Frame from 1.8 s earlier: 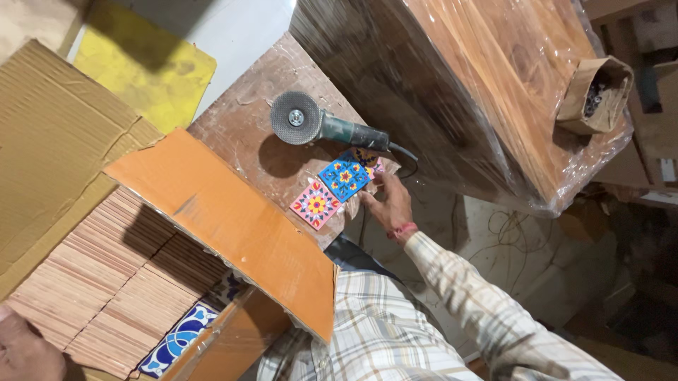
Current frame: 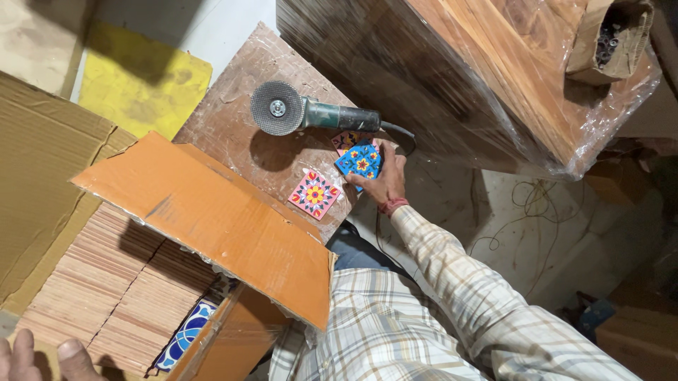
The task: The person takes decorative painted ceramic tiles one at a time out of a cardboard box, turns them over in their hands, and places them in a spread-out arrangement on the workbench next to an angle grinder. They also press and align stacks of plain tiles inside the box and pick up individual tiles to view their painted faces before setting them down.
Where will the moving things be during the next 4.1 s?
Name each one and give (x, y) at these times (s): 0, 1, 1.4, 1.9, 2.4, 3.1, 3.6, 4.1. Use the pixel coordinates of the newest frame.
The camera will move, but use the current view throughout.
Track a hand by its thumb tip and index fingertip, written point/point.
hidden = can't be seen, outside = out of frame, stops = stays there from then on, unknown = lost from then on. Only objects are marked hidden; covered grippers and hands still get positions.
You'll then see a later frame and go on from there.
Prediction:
blue floral tile: (359, 163) (346, 155) (341, 151) (339, 167) (329, 166) (327, 166) (318, 168) (221, 288)
pink tile with blue and yellow motif: (349, 142) (349, 142) (349, 142) (329, 162) (311, 158) (311, 158) (311, 158) hidden
left hand: (62, 336)/(16, 329) (93, 326)/(46, 327) (98, 336)/(49, 335) (99, 339)/(49, 339) (96, 346)/(41, 348) outside outside (87, 357)/outside
right hand: (341, 171)/(376, 128) (324, 154)/(378, 123) (321, 152)/(367, 128) (325, 187)/(343, 130) (327, 141)/(335, 97) (325, 187)/(325, 128) (311, 177)/(314, 134) (116, 306)/(84, 280)

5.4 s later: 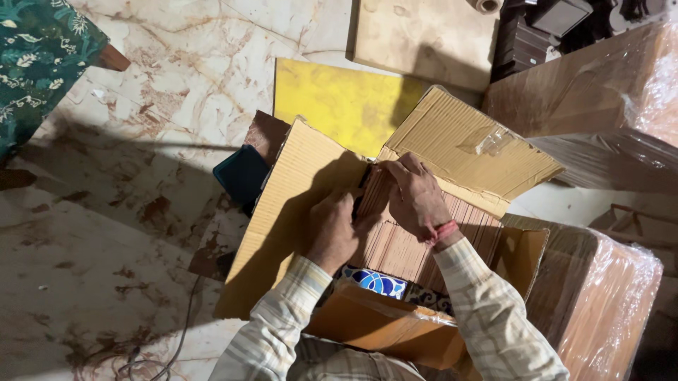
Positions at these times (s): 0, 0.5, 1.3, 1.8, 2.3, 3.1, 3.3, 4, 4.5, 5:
yellow floral tile: hidden hidden hidden hidden (560, 290) (493, 282) (488, 280) (487, 273) stops
stack of pink floral tiles: (373, 190) (379, 189) (366, 186) (441, 238) (440, 271) (417, 237) (413, 232) (387, 215) (386, 212) (419, 234)
pink tile with blue and yellow motif: hidden hidden hidden hidden hidden hidden hidden (451, 257) (471, 259) (497, 268)
pink tile with red corner flowers: hidden hidden hidden hidden hidden hidden hidden (471, 269) (490, 276) (509, 282)
left hand: (379, 218)/(358, 204) (397, 212)/(371, 191) (371, 208)/(346, 177) (429, 273)/(454, 263) (451, 310)/(454, 224) (436, 249)/(409, 222) (430, 237)/(406, 218) (393, 210)/(376, 198) (389, 205)/(383, 196) (396, 213)/(397, 207)
right hand: (401, 188)/(382, 164) (405, 176)/(382, 162) (437, 184)/(436, 163) (490, 270)/(454, 218) (455, 281)/(453, 240) (440, 259)/(434, 249) (437, 254)/(432, 247) (454, 266)/(453, 252) (452, 278)/(496, 260) (435, 300)/(478, 236)

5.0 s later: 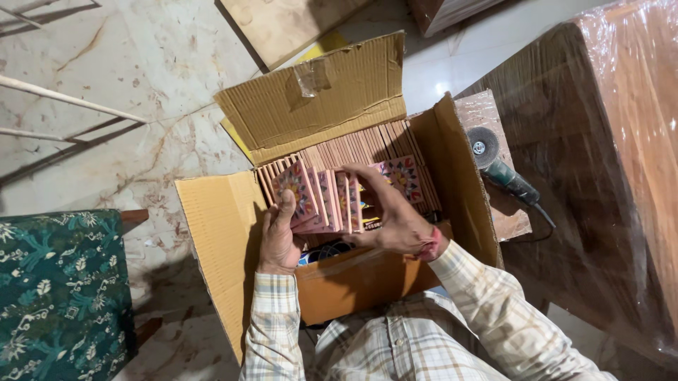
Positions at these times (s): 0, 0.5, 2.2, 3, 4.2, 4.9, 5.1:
yellow floral tile: (369, 206) (369, 206) (369, 206) (369, 206) (382, 186) stops
stack of pink floral tiles: (312, 198) (307, 201) hidden (302, 188) (295, 196) stops
right hand: (347, 243)/(342, 166) (368, 235)/(354, 160) unknown

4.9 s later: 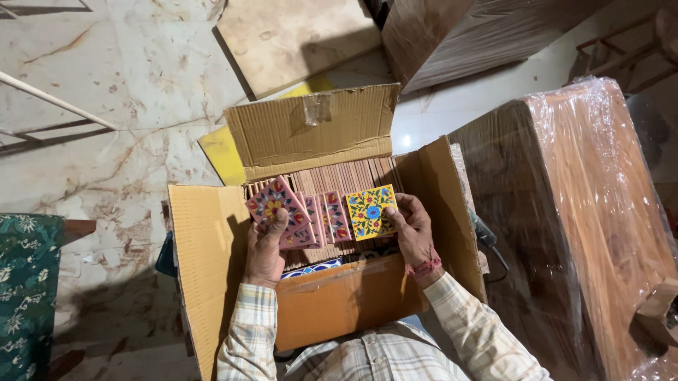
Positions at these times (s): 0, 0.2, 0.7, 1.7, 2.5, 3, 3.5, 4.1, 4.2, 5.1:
yellow floral tile: (372, 213) (374, 211) (374, 210) (413, 204) (465, 268) (457, 259) (455, 256) (438, 260) (436, 263) (430, 233)
pink tile with blue and yellow motif: hidden hidden hidden (381, 200) (448, 265) (441, 261) (440, 259) (424, 263) (421, 265) (413, 228)
left hand: (281, 213)/(282, 200) (281, 213)/(283, 199) (284, 213)/(284, 199) (279, 216)/(278, 202) (282, 213)/(270, 190) stops
right hand: (388, 203)/(389, 193) (390, 202)/(391, 193) (390, 203)/(392, 192) (442, 205)/(448, 190) (481, 259)/(478, 259) (472, 247)/(466, 243) (468, 243)/(463, 240) (445, 249)/(446, 240) (442, 252)/(443, 244) (441, 224)/(442, 221)

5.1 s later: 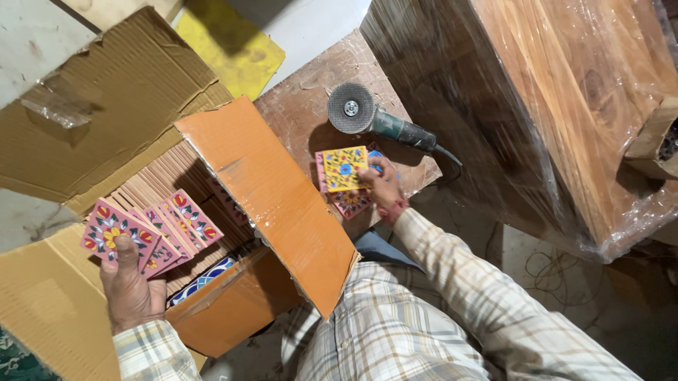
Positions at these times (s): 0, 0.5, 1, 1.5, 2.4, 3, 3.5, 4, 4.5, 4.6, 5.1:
blue floral tile: (377, 162) (377, 162) (377, 162) (377, 162) (377, 162) (364, 167) (366, 168) (386, 168) (393, 165) (393, 166) (406, 166)
yellow floral tile: (345, 169) (328, 148) (365, 173) (399, 182) (375, 181) (376, 178) (382, 182) (403, 185) (408, 182) (407, 183) (358, 206)
pink tile with blue and yellow motif: (323, 171) (310, 156) (319, 152) stops
left hand: (120, 240)/(119, 212) (119, 238)/(119, 210) (125, 243)/(124, 225) (125, 239)/(123, 224) (119, 244)/(122, 217) (116, 245)/(124, 218) (117, 245)/(122, 218) stops
right hand: (352, 156)/(356, 149) (332, 127)/(336, 129) (377, 162)/(380, 157) (411, 170)/(411, 165) (360, 194)/(386, 153) (362, 196)/(392, 154) (369, 203)/(394, 156) (383, 200)/(417, 167) (389, 196)/(424, 165) (390, 197)/(425, 166) (345, 222)/(374, 181)

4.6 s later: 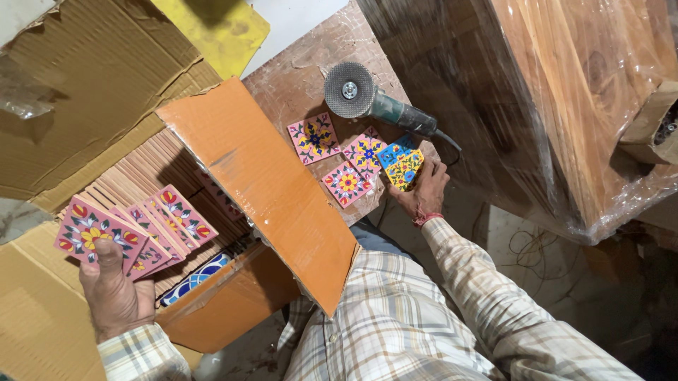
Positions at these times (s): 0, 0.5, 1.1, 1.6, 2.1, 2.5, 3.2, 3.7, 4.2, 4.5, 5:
blue floral tile: (394, 153) (411, 153) stops
yellow floral tile: (405, 169) (356, 194) (359, 205) (409, 200) (360, 192) (360, 150) (357, 141) (335, 145) (397, 173) (396, 173) (398, 168)
right hand: (387, 184)/(423, 152) (341, 210)/(372, 168) (352, 223)/(372, 181) (389, 211)/(428, 187) (348, 209)/(380, 171) (346, 172)/(381, 128) (344, 160)/(376, 115) (325, 169)/(347, 117) (375, 187)/(412, 154) (380, 186)/(416, 155) (381, 182)/(419, 150)

